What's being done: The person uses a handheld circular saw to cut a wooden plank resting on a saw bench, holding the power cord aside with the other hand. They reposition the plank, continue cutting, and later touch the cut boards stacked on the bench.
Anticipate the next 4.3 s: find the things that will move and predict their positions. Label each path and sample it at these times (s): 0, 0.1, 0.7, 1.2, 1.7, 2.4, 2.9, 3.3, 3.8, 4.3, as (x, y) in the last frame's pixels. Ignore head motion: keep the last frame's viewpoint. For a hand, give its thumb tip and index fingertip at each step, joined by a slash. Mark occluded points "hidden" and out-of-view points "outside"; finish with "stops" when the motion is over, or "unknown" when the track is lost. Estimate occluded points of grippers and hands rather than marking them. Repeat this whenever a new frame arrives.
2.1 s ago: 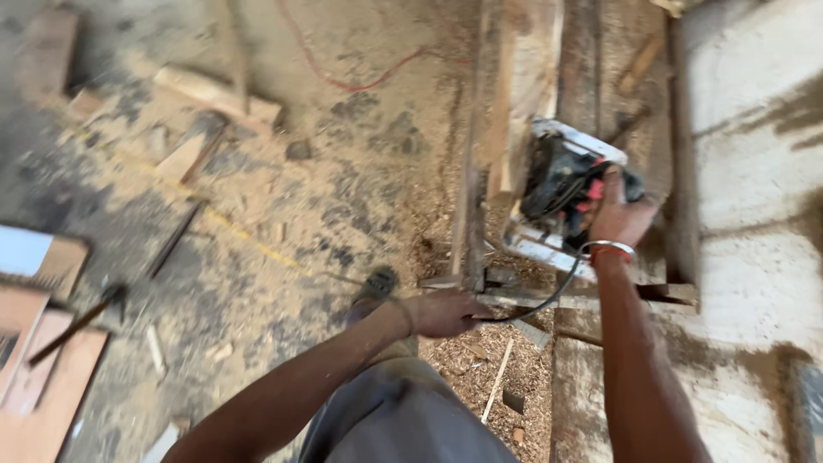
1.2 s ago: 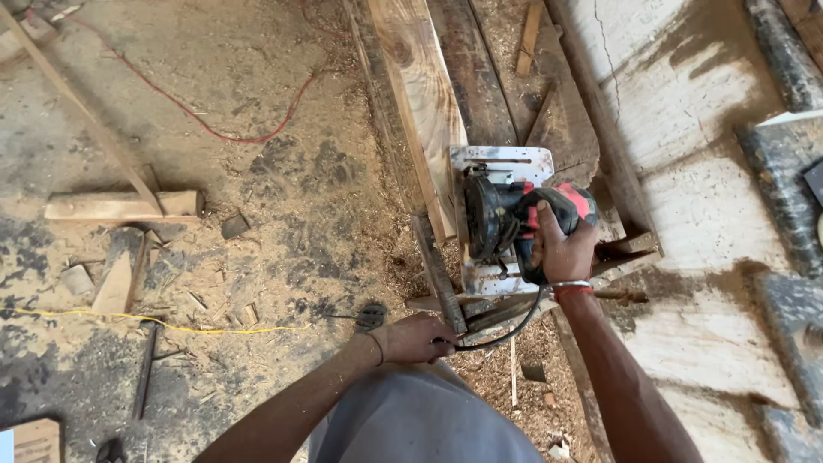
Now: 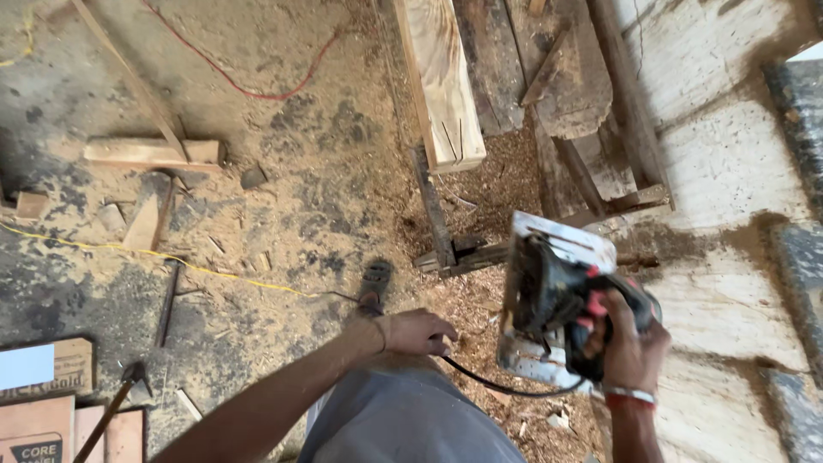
black and red circular saw: (566, 305) (576, 325) (565, 328) (545, 239) (522, 221) (577, 298) (543, 231) (520, 189) (518, 176) (520, 172)
black power cord: (489, 383) (479, 395) (455, 379) (500, 368) (497, 358) (496, 377) (493, 349) (491, 324) stops
left hand: (446, 351)/(455, 340) (455, 340)/(461, 332) (434, 240)/(438, 247) (468, 395)/(492, 382) (470, 378)/(474, 374) (447, 369)/(446, 371) (448, 371)/(445, 371) (466, 348)/(466, 348) (481, 333)/(476, 338) (477, 327)/(470, 333)
right hand: (612, 294)/(603, 301) (628, 316)/(616, 323) (625, 335)/(609, 339) (618, 241)/(601, 245) (567, 193)/(561, 207) (638, 289)/(623, 291) (581, 230)/(574, 237) (547, 175)/(546, 189) (551, 153)/(549, 171) (553, 149)/(554, 165)

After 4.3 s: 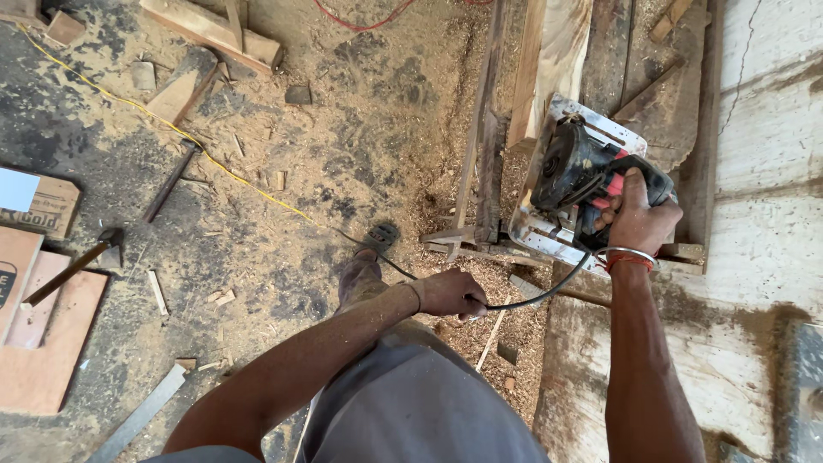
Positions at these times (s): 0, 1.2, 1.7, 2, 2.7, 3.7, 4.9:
black and red circular saw: (589, 180) (592, 171) (591, 168) (592, 166) (592, 162) (595, 156) (597, 141)
black power cord: (525, 302) (525, 291) (524, 287) (525, 285) (526, 281) (530, 275) (535, 260)
left hand: (482, 312)/(472, 317) (484, 305)/(477, 309) (485, 302)/(477, 306) (486, 299)/(477, 303) (487, 294)/(479, 301) (490, 292)/(481, 298) (490, 281)/(488, 286)
right hand: (633, 169)/(625, 185) (635, 158)/(634, 183) (636, 154)/(633, 180) (636, 153)/(634, 177) (637, 149)/(644, 177) (638, 142)/(639, 169) (643, 126)/(636, 145)

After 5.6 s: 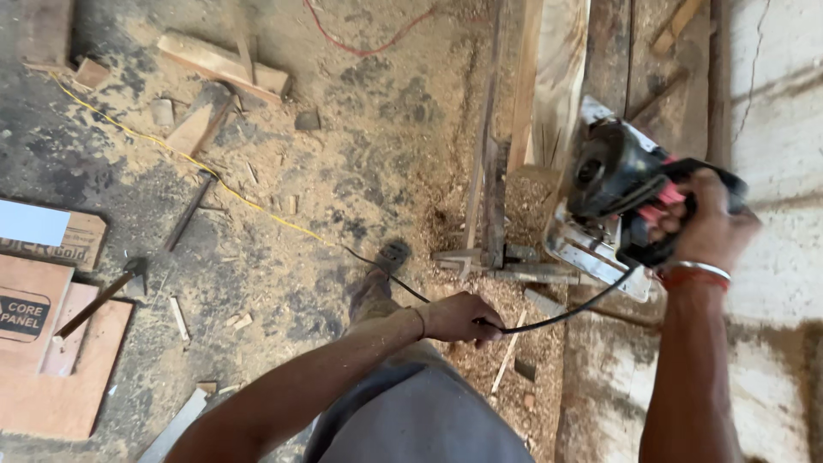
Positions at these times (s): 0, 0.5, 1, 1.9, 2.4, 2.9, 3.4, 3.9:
black and red circular saw: (630, 195) (642, 320) (643, 372) (646, 361) (651, 403) (639, 397) (645, 351) (619, 282)
thick wooden plank: (548, 82) (548, 82) (552, 92) (571, 37) (561, 57) (569, 45) (565, 51) (542, 84)
black power cord: (540, 323) (517, 348) stops
left hand: (497, 335)/(491, 340) (484, 289)/(468, 294) (536, 158)/(516, 169) (506, 167)/(496, 170) (502, 157)/(487, 172) (508, 184)/(467, 151) (477, 195)/(476, 154) (439, 244)/(445, 243)
right hand: (701, 172)/(689, 194) (727, 341)/(700, 338) (735, 421)/(702, 403) (722, 406)/(690, 392) outside/(714, 448) (725, 461)/(692, 447) (730, 397)/(707, 383) (705, 294)/(687, 291)

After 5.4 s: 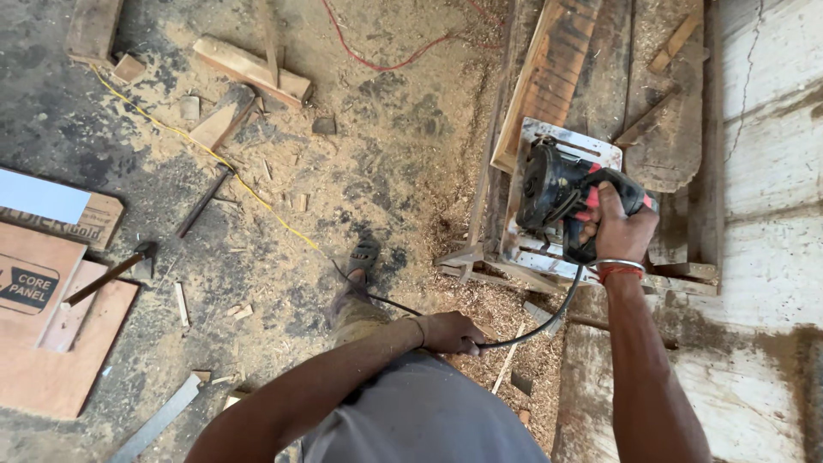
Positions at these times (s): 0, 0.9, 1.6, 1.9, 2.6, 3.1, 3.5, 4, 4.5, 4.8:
black and red circular saw: (568, 197) (568, 198) (568, 193) (568, 191) (570, 184) (571, 180) (573, 178) (574, 170) stops
black power cord: (517, 340) (518, 335) (520, 334) (522, 332) (523, 326) (523, 318) (522, 314) (522, 310) (521, 305) (520, 301)
left hand: (475, 357)/(478, 356) (475, 351)/(479, 351) (479, 352)/(481, 353) (479, 351)/(482, 352) (482, 347)/(486, 347) (483, 342)/(488, 344) (483, 340)/(488, 341) (484, 337)/(488, 339) (484, 332)/(487, 336) (484, 329)/(488, 335)
right hand: (604, 184)/(596, 201) (604, 183)/(597, 201) (603, 180)/(595, 195) (604, 177)/(595, 191) (605, 171)/(599, 183) (608, 165)/(602, 180) (609, 161)/(604, 177) (611, 156)/(606, 172) (610, 152)/(608, 169) (611, 149)/(608, 164)

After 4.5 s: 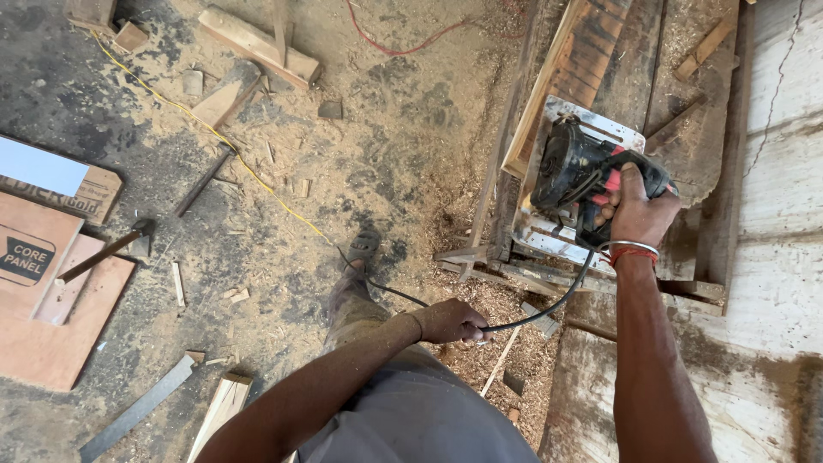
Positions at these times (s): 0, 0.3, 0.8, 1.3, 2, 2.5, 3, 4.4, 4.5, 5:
black and red circular saw: (588, 176) (588, 174) (589, 170) (590, 167) (586, 182) (586, 177) (588, 168) (591, 161) stops
black power cord: (522, 322) (522, 320) (524, 316) (524, 314) (521, 324) (523, 322) (525, 316) (527, 307) stops
right hand: (627, 164)/(623, 181) (629, 162)/(623, 176) (630, 158)/(623, 175) (631, 155)/(624, 173) (624, 170)/(618, 187) (625, 165)/(618, 180) (626, 156)/(623, 170) (632, 148)/(626, 167) stops

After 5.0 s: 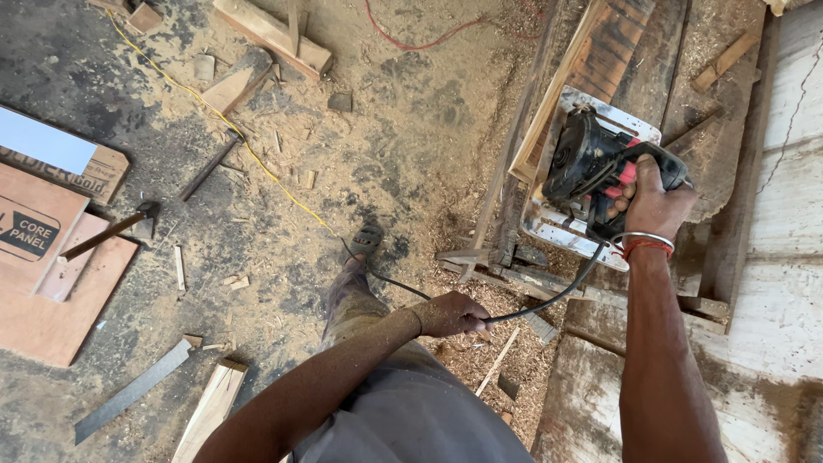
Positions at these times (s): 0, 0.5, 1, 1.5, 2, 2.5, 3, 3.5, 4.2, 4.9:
black and red circular saw: (602, 167) (603, 167) (596, 207) (620, 283) (599, 275) (575, 258) (579, 242) (581, 236) (585, 234) (587, 231)
black power cord: (526, 311) (526, 309) (517, 334) (511, 382) (494, 382) (457, 382) (461, 360) (471, 352) stops
left hand: (484, 326)/(487, 331) (482, 324)/(486, 329) (470, 349)/(474, 349) (448, 375)/(453, 377) (431, 372)/(438, 374) (402, 365)/(407, 369) (409, 351)/(415, 356) (426, 350)/(431, 352) stops
right hand: (645, 156)/(639, 174) (643, 155)/(637, 173) (641, 190)/(631, 206) (683, 274)/(668, 285) (660, 273)/(644, 281) (609, 269)/(606, 268) (608, 246)/(604, 250) (622, 234)/(604, 252) (625, 236)/(611, 256) (627, 232)/(612, 250)

